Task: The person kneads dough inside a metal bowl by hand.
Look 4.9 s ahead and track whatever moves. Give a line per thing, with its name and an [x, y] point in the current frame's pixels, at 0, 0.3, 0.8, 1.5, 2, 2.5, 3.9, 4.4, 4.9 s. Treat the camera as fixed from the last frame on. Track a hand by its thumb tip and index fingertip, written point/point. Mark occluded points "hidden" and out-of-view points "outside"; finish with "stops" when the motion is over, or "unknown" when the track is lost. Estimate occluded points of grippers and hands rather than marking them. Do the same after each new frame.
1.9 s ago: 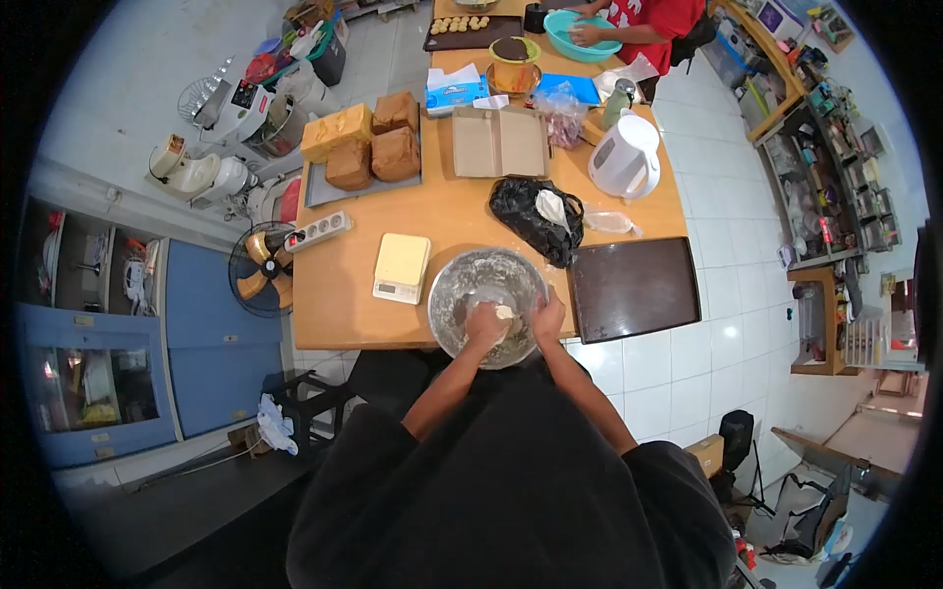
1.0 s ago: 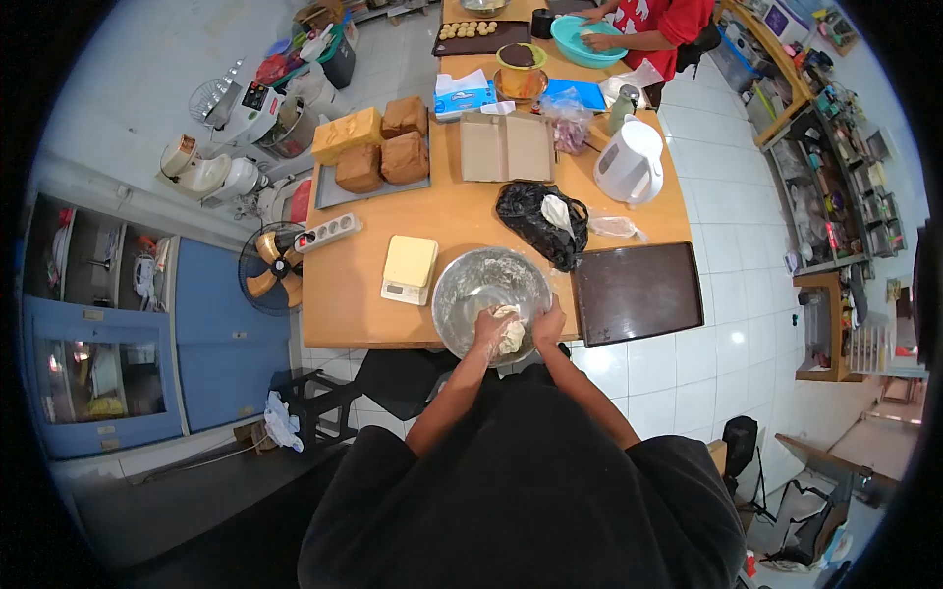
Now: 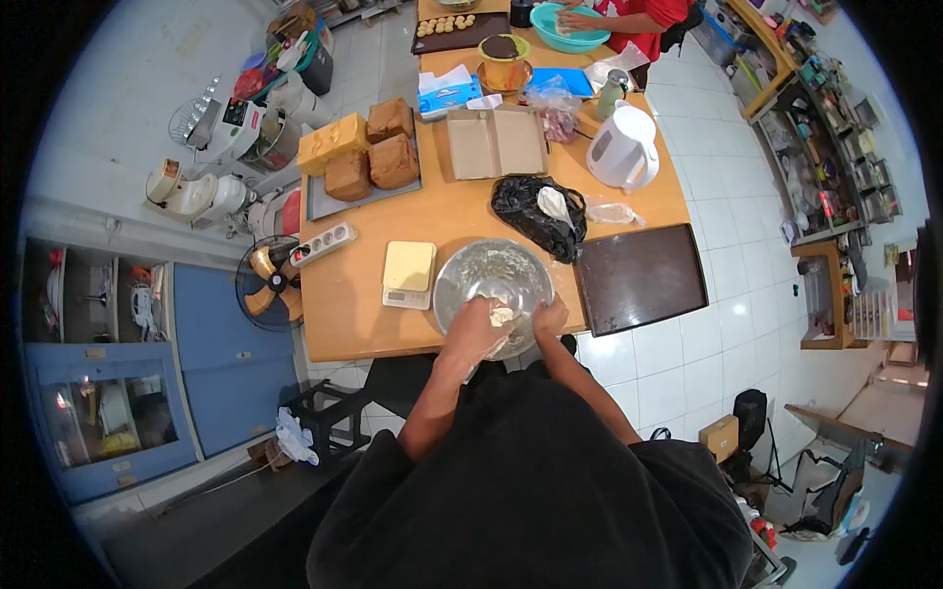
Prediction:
lump of pale dough: [498, 315] [485, 310] [471, 311] [510, 292] [511, 291] [507, 287] [499, 311] [517, 317] [503, 310]
left hand: [510, 325]/[502, 309] [495, 320]/[489, 300] [476, 331]/[486, 294] [518, 316]/[507, 293] [513, 306]/[506, 273] [526, 297]/[513, 270] [488, 271]/[484, 264] [513, 301]/[510, 302] [497, 271]/[484, 254]

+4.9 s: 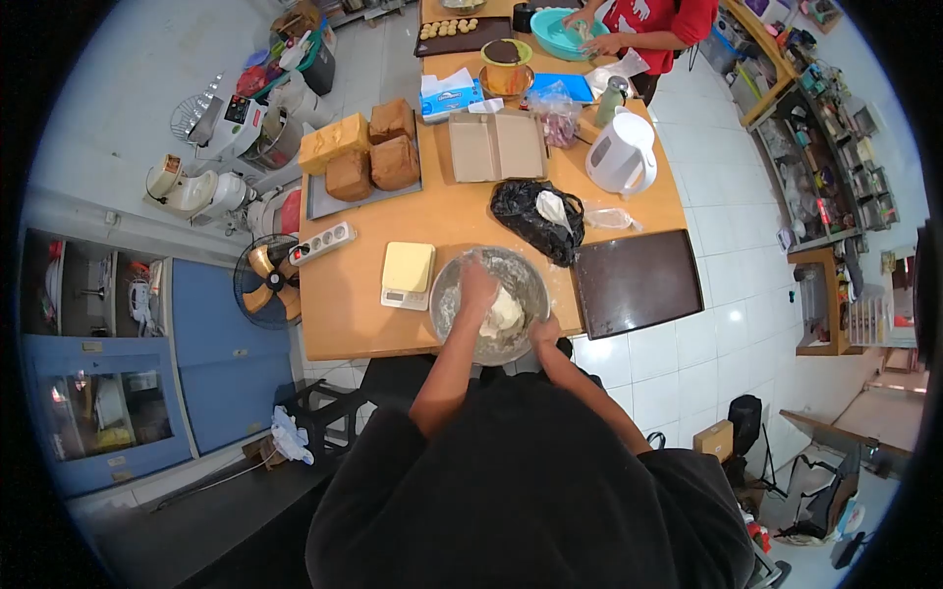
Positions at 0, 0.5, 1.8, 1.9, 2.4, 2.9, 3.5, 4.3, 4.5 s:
metal mixing bowl: [489, 305] [487, 305] [494, 300] [498, 299] [495, 297] [498, 300] [492, 298] [495, 302] [500, 288]
left hand: [495, 274]/[483, 256] [491, 306]/[482, 309] [512, 314]/[511, 308] [512, 319]/[511, 311] [514, 302]/[495, 281] [495, 295]/[491, 304] [477, 288]/[461, 274] [491, 302]/[498, 309] [493, 290]/[506, 293]
right hand: [537, 317]/[542, 303] [528, 281]/[534, 272] [544, 311]/[557, 303] [545, 311]/[557, 303] [544, 309]/[549, 305] [545, 309]/[554, 301] [539, 303]/[546, 298] [543, 304]/[548, 296] [539, 311]/[549, 302]

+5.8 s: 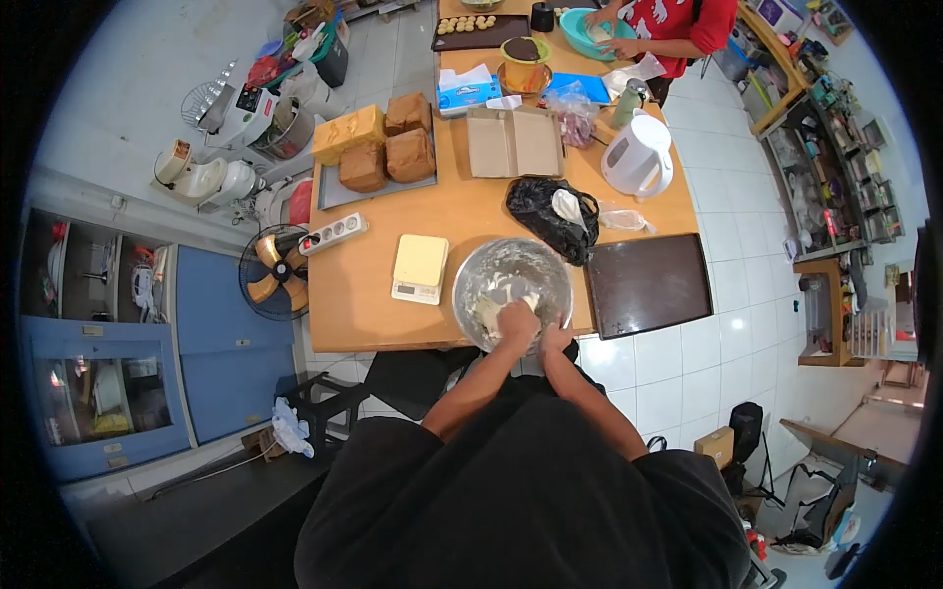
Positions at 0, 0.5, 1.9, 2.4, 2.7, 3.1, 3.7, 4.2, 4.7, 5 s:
lump of pale dough: [508, 312] [519, 310] [510, 312] [526, 308] [521, 308] [516, 308] [520, 306] [525, 304] [531, 310] [537, 307]
left hand: [528, 313]/[520, 309] [527, 296]/[517, 270] [513, 296]/[495, 310] [540, 315]/[516, 298] [517, 302]/[507, 258] [484, 295]/[490, 282] [507, 276]/[512, 264] [541, 343]/[548, 313] [527, 299]/[507, 284] [550, 318]/[532, 288]
right hand: [558, 311]/[563, 308] [557, 313]/[565, 310] [544, 312]/[534, 316] [532, 321]/[521, 322] [534, 322]/[521, 323] [532, 324]/[529, 324] [531, 332]/[526, 329] [540, 355]/[532, 356] [534, 334]/[531, 332] [542, 331]/[541, 326]

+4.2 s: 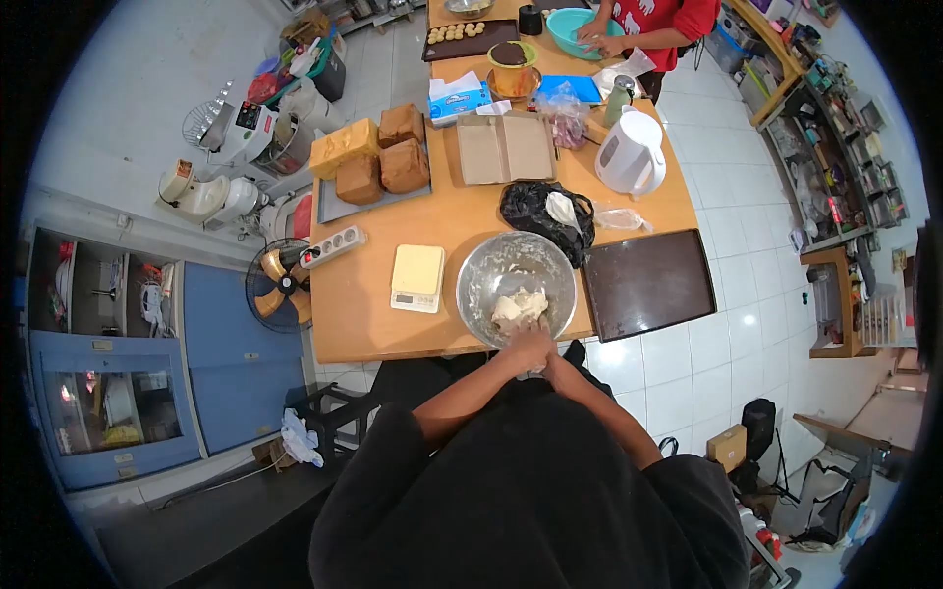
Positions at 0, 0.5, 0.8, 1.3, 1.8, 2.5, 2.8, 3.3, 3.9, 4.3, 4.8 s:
metal mixing bowl: [516, 292] [517, 296] [518, 298] [514, 315] [503, 317] [503, 313] stops
lump of pale dough: [520, 309] [529, 315] [533, 312] [526, 330] [515, 341] [457, 321] [472, 300] [506, 318] [502, 312] [492, 316] [508, 307]
left hand: [538, 348]/[544, 318] [524, 304]/[503, 289] [547, 322]/[528, 293] [530, 326]/[521, 317] [523, 344]/[518, 334] [455, 340]/[454, 309] [470, 319]/[469, 295] [513, 317]/[491, 296] [519, 320]/[496, 286] [499, 287]/[486, 265] [532, 298]/[522, 288]
right hand: [539, 360]/[531, 361] [532, 339]/[529, 337] [542, 336]/[541, 331] [562, 327]/[573, 316] [552, 326]/[563, 310] [553, 317]/[561, 303] [550, 320]/[561, 305] [547, 320]/[563, 307] [552, 317]/[565, 304] [552, 312]/[565, 299] [553, 306]/[563, 300]

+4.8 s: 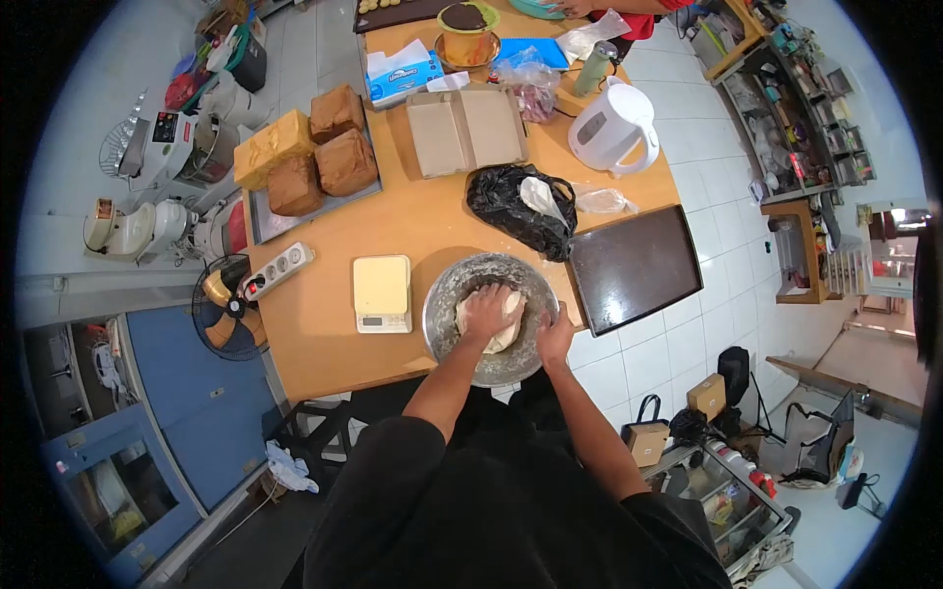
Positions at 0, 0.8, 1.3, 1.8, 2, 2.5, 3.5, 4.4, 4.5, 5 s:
metal mixing bowl: [491, 320] [481, 311] [482, 309] [468, 339] [469, 334] [473, 329] [463, 327] [476, 324] stops
lump of pale dough: [494, 317] [489, 319] [498, 324] [478, 343] [484, 338] [484, 351] [471, 355] [485, 329] [481, 327] [497, 333]
left hand: [519, 303]/[506, 293] [494, 312]/[489, 296] [507, 324]/[507, 305] [481, 312]/[471, 305] [488, 308]/[477, 301] [491, 347]/[486, 345] [475, 347]/[476, 338] [490, 300]/[475, 299] [476, 290]/[466, 291] [509, 345]/[491, 306]
right hand: [545, 311]/[554, 303] [534, 284]/[541, 271] [540, 308]/[544, 299] [515, 312]/[526, 294] [522, 349]/[532, 337] [530, 313]/[532, 303] [514, 295]/[516, 285] [534, 310]/[538, 303] [529, 316]/[534, 308] [528, 328]/[533, 320]

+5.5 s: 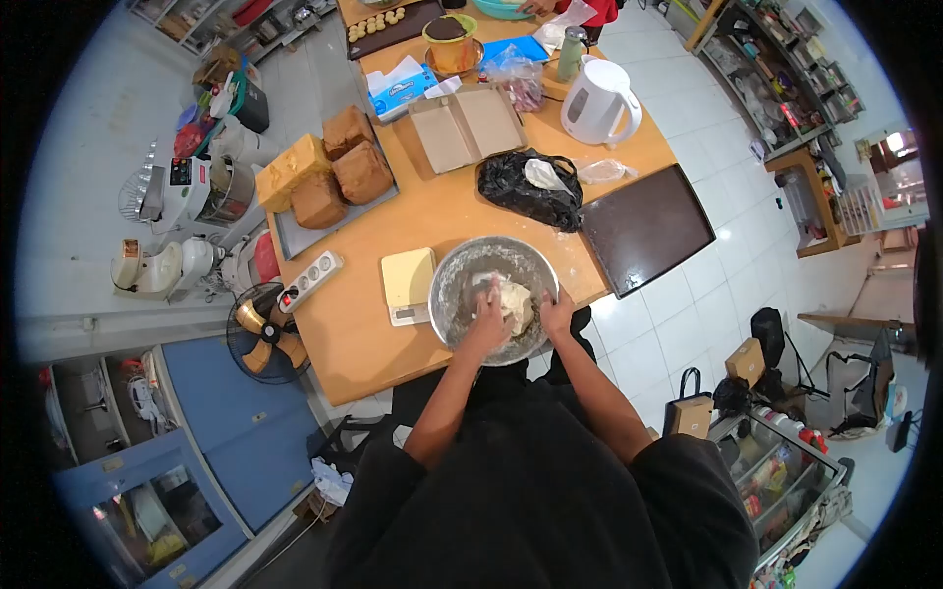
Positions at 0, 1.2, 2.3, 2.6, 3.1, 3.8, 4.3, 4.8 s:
lump of pale dough: [510, 303] [511, 310] [472, 286] [480, 313] [506, 298] [508, 304] [501, 312] [502, 301]
left hand: [514, 317]/[492, 278] [521, 320]/[516, 298] [477, 300]/[470, 258] [492, 353]/[442, 293] [522, 286]/[491, 269] [523, 347]/[505, 303] [502, 272]/[474, 230] [532, 303]/[505, 280]
right hand: [545, 292]/[549, 278] [549, 276]/[557, 263] [557, 273]/[565, 261] [554, 275]/[562, 261] [554, 279]/[561, 269] [556, 281]/[564, 271] [554, 273]/[559, 263] [547, 258]/[547, 244]

